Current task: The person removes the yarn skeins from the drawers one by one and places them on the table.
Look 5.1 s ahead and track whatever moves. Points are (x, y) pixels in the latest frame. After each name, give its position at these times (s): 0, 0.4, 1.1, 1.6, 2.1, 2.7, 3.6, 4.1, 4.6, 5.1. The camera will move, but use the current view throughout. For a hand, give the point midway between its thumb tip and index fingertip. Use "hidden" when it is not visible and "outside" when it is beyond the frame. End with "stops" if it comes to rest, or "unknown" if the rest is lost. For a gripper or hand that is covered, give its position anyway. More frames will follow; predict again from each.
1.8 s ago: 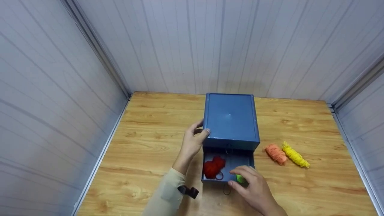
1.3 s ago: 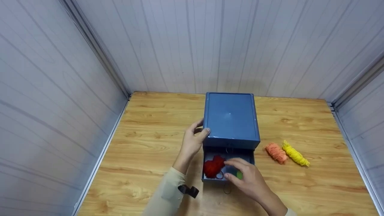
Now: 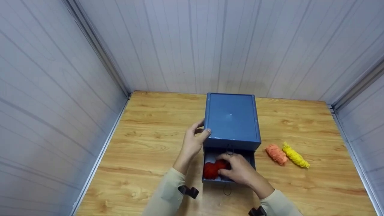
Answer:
red yarn skein: (215, 169) (218, 171) (228, 169) (241, 165) (258, 160) (273, 159) (275, 168) stops
right hand: (215, 165) (218, 167) (230, 165) (244, 161) (261, 156) (277, 156) (277, 165) (278, 166) (276, 161) (260, 158)

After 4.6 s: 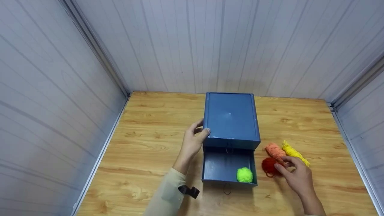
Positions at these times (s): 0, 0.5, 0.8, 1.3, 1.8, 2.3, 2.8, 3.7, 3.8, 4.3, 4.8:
neon green yarn ball: (245, 175) (245, 175) (245, 175) (245, 175) (243, 175) (240, 173) (238, 174) (245, 168) (246, 167) (265, 159) (278, 158)
right hand: (276, 159) (260, 157) (249, 162) (238, 168) (239, 172) (236, 171) (233, 172) (238, 167) (240, 165) (258, 155) (273, 154)

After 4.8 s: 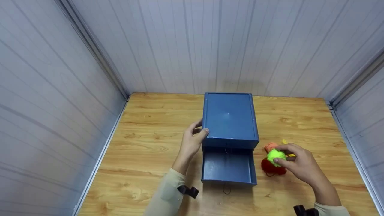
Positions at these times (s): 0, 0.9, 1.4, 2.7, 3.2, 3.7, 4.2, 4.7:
neon green yarn ball: (277, 157) (291, 164) (294, 169) stops
right hand: (272, 153) (287, 159) (291, 163) (285, 159) (274, 160) (262, 164) (252, 171) (244, 181)

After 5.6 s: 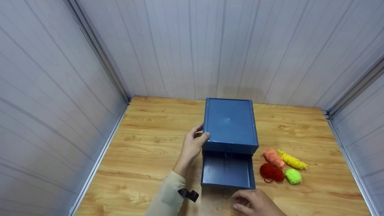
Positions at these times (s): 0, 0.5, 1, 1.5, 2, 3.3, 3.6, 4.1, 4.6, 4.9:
blue plastic drawer: (228, 172) (228, 172) (228, 172) (228, 170) (227, 166) (227, 159) (227, 157) stops
right hand: (230, 203) (225, 203) (223, 197) (224, 194) (224, 186) (225, 170) (225, 167) (226, 164) (228, 165) (228, 167)

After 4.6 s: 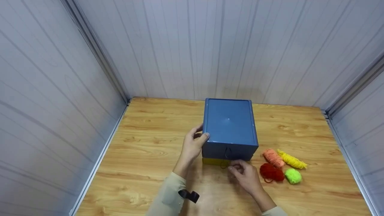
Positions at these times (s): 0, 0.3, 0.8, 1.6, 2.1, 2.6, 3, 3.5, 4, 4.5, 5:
yellow plastic drawer: (224, 162) (224, 162) (224, 162) (226, 162) (226, 168) (227, 172) (227, 175) (228, 178) stops
right hand: (227, 166) (228, 168) (223, 168) (224, 170) (224, 177) (225, 187) (225, 194) (226, 202) (223, 204) (226, 199) (229, 182)

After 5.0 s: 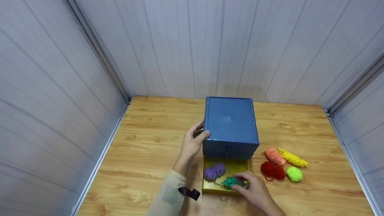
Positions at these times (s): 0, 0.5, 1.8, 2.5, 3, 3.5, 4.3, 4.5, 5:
teal yarn skein: (233, 183) (232, 183) (228, 180) (236, 173) (257, 172) (269, 178) (270, 182) (271, 183) (268, 189)
right hand: (230, 180) (229, 180) (225, 180) (234, 171) (254, 170) (264, 176) (267, 180) (268, 181) (262, 172)

